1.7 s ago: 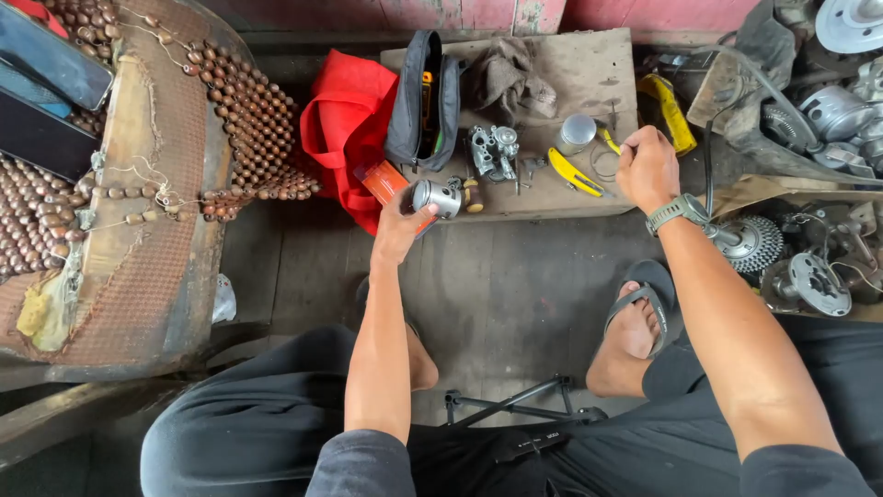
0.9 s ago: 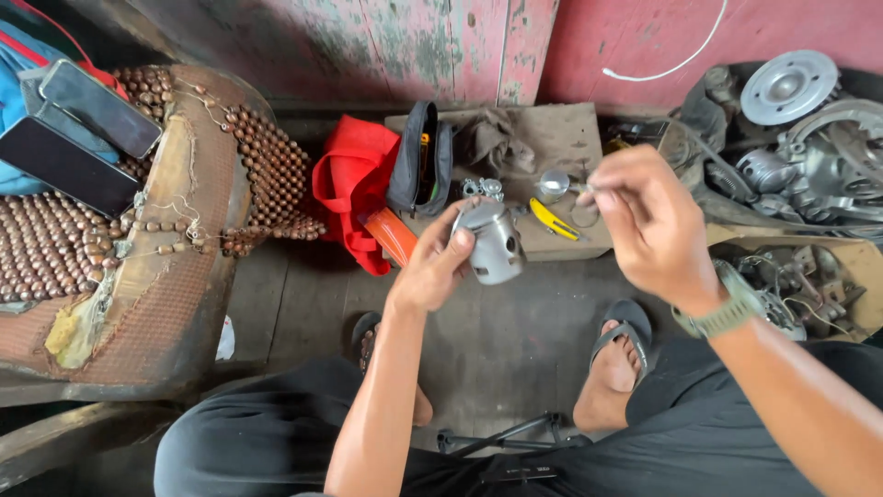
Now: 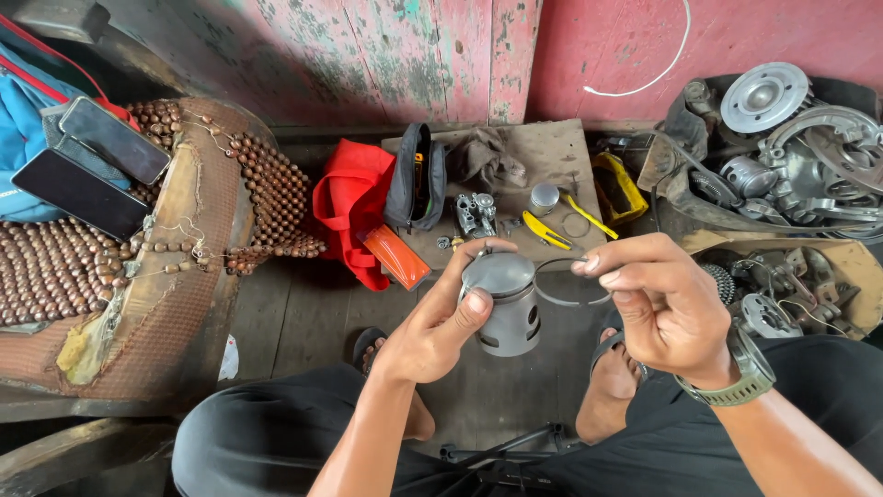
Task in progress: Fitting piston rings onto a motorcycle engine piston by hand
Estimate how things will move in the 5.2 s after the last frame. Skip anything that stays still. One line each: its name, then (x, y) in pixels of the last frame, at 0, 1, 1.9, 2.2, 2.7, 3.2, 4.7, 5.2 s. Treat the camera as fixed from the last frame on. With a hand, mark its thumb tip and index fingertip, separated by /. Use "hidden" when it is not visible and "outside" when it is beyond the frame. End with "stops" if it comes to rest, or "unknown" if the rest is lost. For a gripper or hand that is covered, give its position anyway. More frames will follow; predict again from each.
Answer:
silver engine piston: (504, 304) (466, 314) (495, 287) (499, 285) (538, 291) (546, 283) (543, 282) (537, 282)
thin dark piston ring: (573, 283) (555, 300) (584, 283) (582, 283) (620, 287) (567, 281) (543, 286) (545, 279)
left hand: (480, 293)/(513, 253) (471, 299)/(506, 262) (470, 271)/(524, 271) (473, 271)/(525, 267) (473, 271)/(520, 259) (551, 322)/(503, 266) (564, 323)/(527, 272) (561, 326)/(523, 245)
right hand: (625, 285)/(613, 282) (604, 309)/(603, 302) (628, 267)/(637, 274) (627, 275)/(635, 279) (638, 257)/(633, 253) (585, 250)/(579, 240) (542, 315)/(531, 249) (534, 302)/(538, 246)

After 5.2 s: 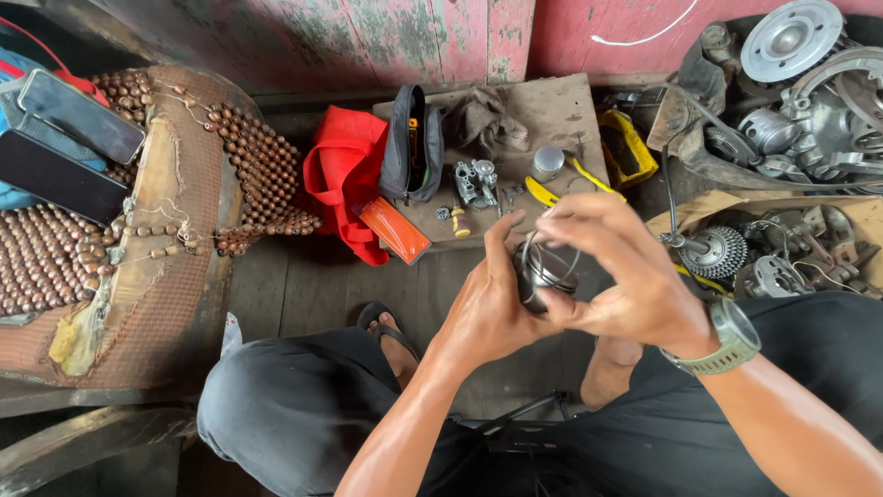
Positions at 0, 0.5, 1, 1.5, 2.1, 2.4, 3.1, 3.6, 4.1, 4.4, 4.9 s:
silver engine piston: (546, 276) (496, 257) (440, 216) (417, 211) (437, 214) stops
thin dark piston ring: (552, 260) (537, 222) (599, 168) (593, 165) (578, 169) (573, 168) (567, 259) (565, 263) (557, 260) stops
thin dark piston ring: hidden hidden hidden hidden hidden hidden (520, 267) (522, 262) (542, 261) stops
left hand: (569, 307)/(527, 220) (538, 271)/(488, 246) (462, 223)/(434, 223) (435, 223)/(406, 219) (461, 227)/(425, 217) (448, 220)/(417, 219) (555, 334)/(544, 207) (543, 297)/(532, 205) (555, 308)/(541, 219) stops
right hand: (540, 284)/(544, 224) (541, 244)/(545, 171) (610, 181)/(625, 129) (605, 182)/(616, 125) (586, 191)/(605, 128) (582, 196)/(599, 130) (575, 300)/(574, 220) (565, 313)/(572, 236) (559, 297)/(558, 231) stops

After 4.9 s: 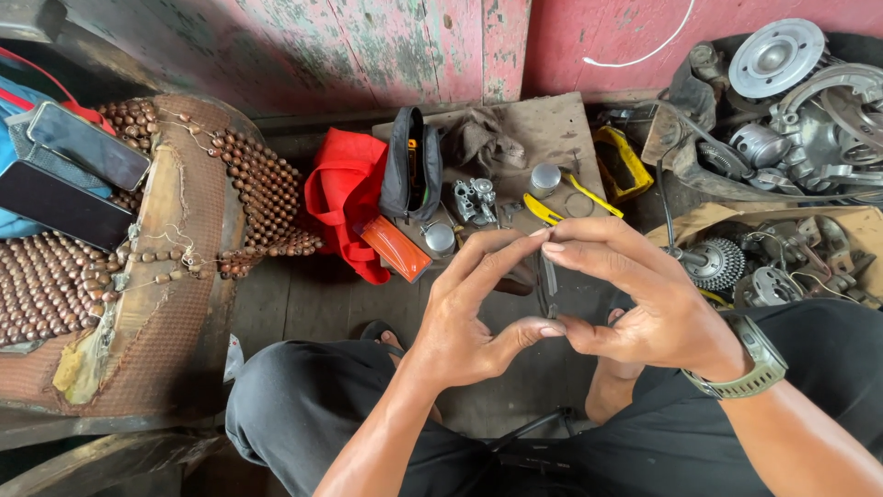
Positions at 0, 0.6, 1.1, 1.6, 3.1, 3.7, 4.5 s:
thin dark piston ring: (550, 280) (549, 281) (549, 280) (549, 281) (549, 282) (548, 281) (566, 306)
left hand: (558, 329)/(544, 236) (556, 327)/(544, 238) (556, 327)/(544, 238) (555, 327)/(543, 238) (555, 327)/(543, 239) (557, 324)/(543, 238) (575, 350)/(568, 270)
right hand: (555, 316)/(551, 253) (554, 316)/(553, 254) (554, 318)/(555, 250) (557, 319)/(554, 252) (549, 319)/(553, 253) (551, 318)/(553, 252) (569, 290)/(566, 274)

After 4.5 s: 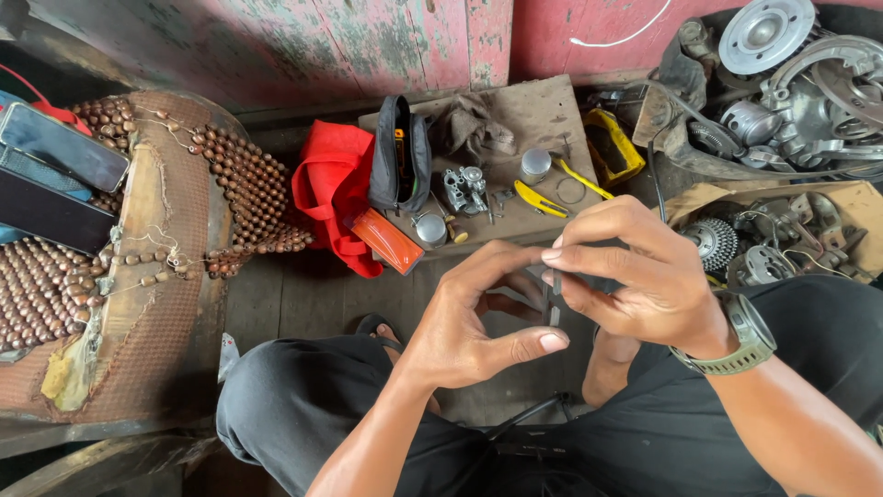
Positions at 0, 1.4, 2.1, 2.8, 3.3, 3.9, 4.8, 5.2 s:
thin dark piston ring: (555, 294) (564, 285) (553, 283) (546, 300) (549, 300) (548, 290) (538, 275) (537, 279)
left hand: (564, 339)/(556, 257) (566, 340)/(562, 294) (546, 315)/(548, 310) (506, 320)/(523, 319) (509, 323)/(521, 322) (508, 317)/(516, 316) (529, 309)/(535, 301) (536, 321)/(542, 308)
right hand: (557, 278)/(553, 262) (567, 253)/(568, 242) (561, 252)/(568, 244) (569, 285)/(574, 265) (574, 274)/(590, 264) (528, 344)/(572, 249) (538, 307)/(551, 237) (533, 308)/(546, 251)

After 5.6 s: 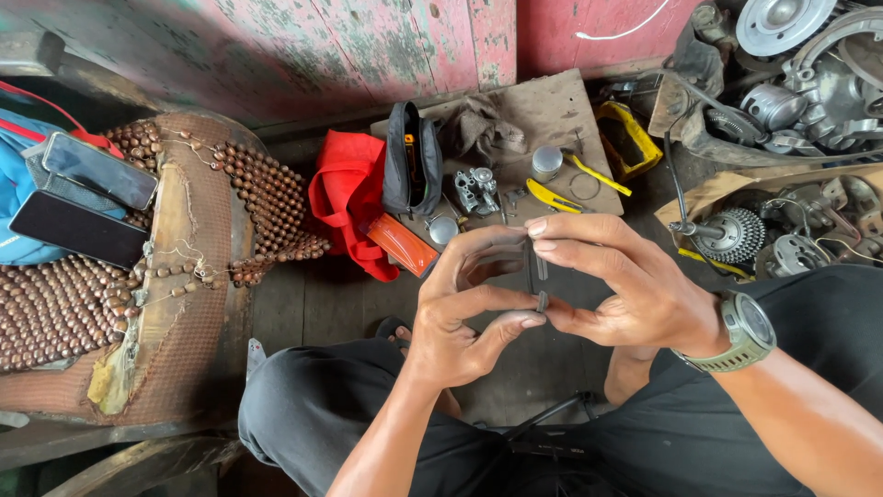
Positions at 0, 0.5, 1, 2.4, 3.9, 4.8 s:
silver engine piston: (441, 229) (441, 229) (441, 229) (441, 229) (441, 229) (487, 269)
thin dark piston ring: (541, 277) (541, 278) (541, 278) (541, 278) (538, 213) (572, 230)
left hand: (535, 316)/(544, 306) (537, 317)/(543, 308) (537, 316)/(544, 306) (537, 314)/(543, 302) (424, 252)/(408, 236) (473, 272)/(474, 223)
right hand: (542, 305)/(549, 251) (541, 306)/(548, 251) (544, 309)/(548, 250) (545, 306)/(549, 250) (539, 245)/(539, 177) (578, 269)/(567, 192)

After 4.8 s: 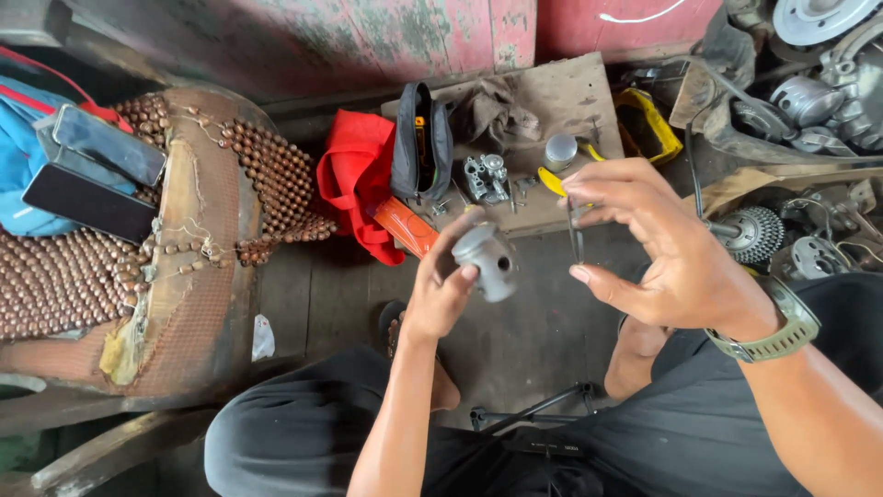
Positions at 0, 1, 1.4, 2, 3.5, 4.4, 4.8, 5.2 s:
silver engine piston: (487, 262) (524, 295) (521, 291) (522, 288) (519, 284) (566, 300) (563, 296) (562, 292)
thin dark piston ring: (574, 231) (526, 265) (523, 260) (526, 258) (505, 250) (535, 264) (531, 261) (531, 256)
left hand: (473, 265)/(478, 214) (522, 306)/(515, 233) (521, 306)/(504, 245) (518, 302)/(504, 246) (471, 284)/(500, 238) (507, 282)/(514, 271) (497, 281)/(505, 272) (497, 278)/(502, 269)
right hand: (578, 270)/(570, 191) (570, 291)/(522, 253) (571, 281)/(551, 273) (570, 278)/(559, 271) (543, 272)/(535, 238) (554, 303)/(560, 231) (550, 315)/(560, 227) (558, 313)/(558, 221)

